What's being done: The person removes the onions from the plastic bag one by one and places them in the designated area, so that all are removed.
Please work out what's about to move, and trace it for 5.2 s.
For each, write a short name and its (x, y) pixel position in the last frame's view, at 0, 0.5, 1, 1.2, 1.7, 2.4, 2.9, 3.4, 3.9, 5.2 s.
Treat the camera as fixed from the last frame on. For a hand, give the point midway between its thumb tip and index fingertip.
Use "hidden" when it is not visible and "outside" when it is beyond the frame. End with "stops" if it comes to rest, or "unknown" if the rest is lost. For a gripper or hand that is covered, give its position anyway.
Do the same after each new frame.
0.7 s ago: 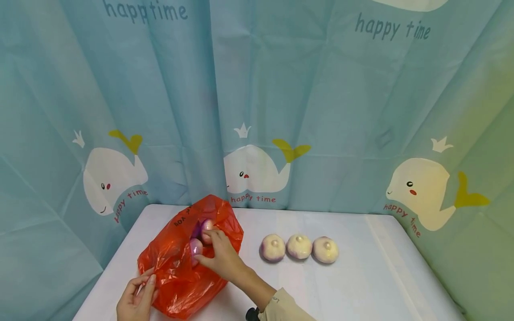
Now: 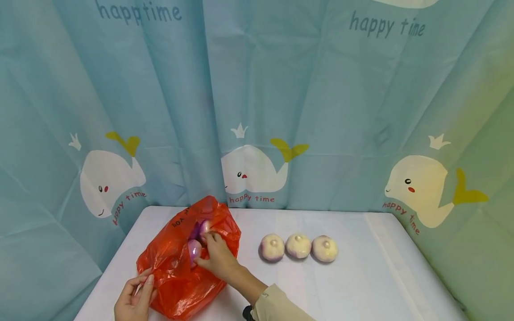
purple and white onion: (194, 252) hidden hidden hidden (193, 259) (196, 264) (199, 257) (206, 260) (218, 265) (276, 251)
right hand: (196, 248) (185, 258) (187, 261) (187, 262) (186, 261) (193, 263) (195, 257) (203, 255) (219, 258) (276, 247)

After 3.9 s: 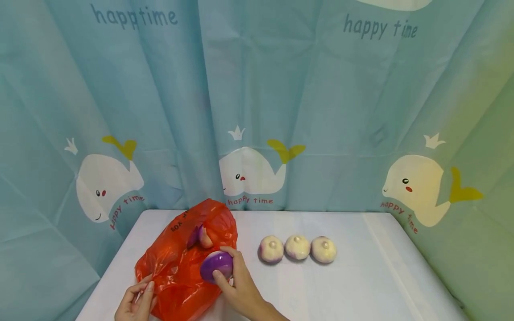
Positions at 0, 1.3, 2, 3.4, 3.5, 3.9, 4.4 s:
purple and white onion: (217, 267) (275, 252) (285, 251) (318, 247) (320, 246) (330, 244) (342, 245)
right hand: (218, 260) (275, 248) (284, 250) (320, 248) (323, 247) (335, 246) (346, 246)

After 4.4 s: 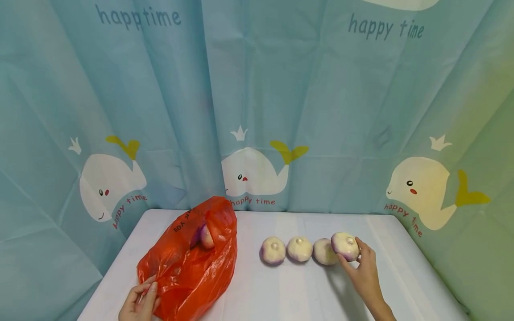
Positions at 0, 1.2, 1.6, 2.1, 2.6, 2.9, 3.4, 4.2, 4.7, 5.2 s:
purple and white onion: (345, 247) (353, 251) (352, 253) (352, 254) (353, 256) stops
right hand: (349, 249) (358, 252) (358, 255) (360, 257) (357, 255) (354, 251) (337, 243) (289, 230) (239, 231) (206, 237)

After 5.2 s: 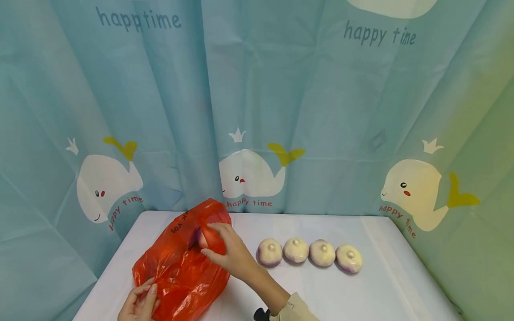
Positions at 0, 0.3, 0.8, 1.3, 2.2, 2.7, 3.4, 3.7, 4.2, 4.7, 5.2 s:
purple and white onion: (206, 237) (206, 237) (206, 237) (206, 237) (206, 237) (205, 239) (205, 241) (205, 244) (206, 251) (211, 255) (211, 269)
right hand: (203, 238) (183, 254) (196, 256) (210, 250) (206, 243) unknown

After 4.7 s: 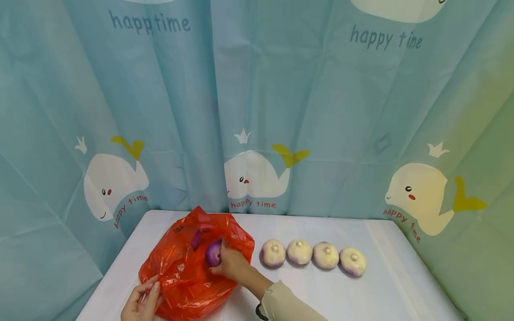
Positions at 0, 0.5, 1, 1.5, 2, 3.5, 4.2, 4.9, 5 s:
purple and white onion: (215, 254) (215, 267) (249, 269) (258, 276) (262, 280) (272, 286) stops
right hand: (213, 255) (210, 270) (243, 272) (254, 278) (260, 281) (276, 289) (277, 287) (272, 269) (267, 265)

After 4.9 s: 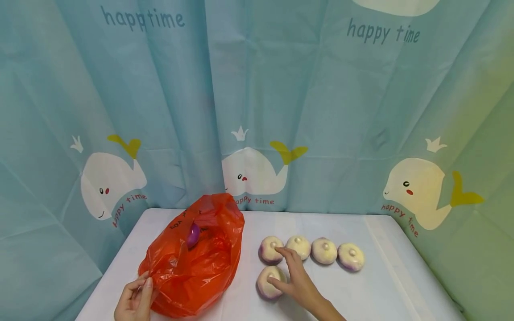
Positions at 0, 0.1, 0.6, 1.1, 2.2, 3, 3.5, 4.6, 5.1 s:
purple and white onion: (193, 235) (193, 235) (193, 235) (193, 235) (193, 235) (193, 235) (194, 234) (194, 244) (196, 246)
left hand: (147, 278) (148, 277) (149, 276) (148, 279) (148, 283) (145, 285) (142, 285) stops
right hand: (271, 266) (266, 262) (223, 249) (196, 238) (193, 246) (193, 246) (193, 246) (191, 251) (193, 251)

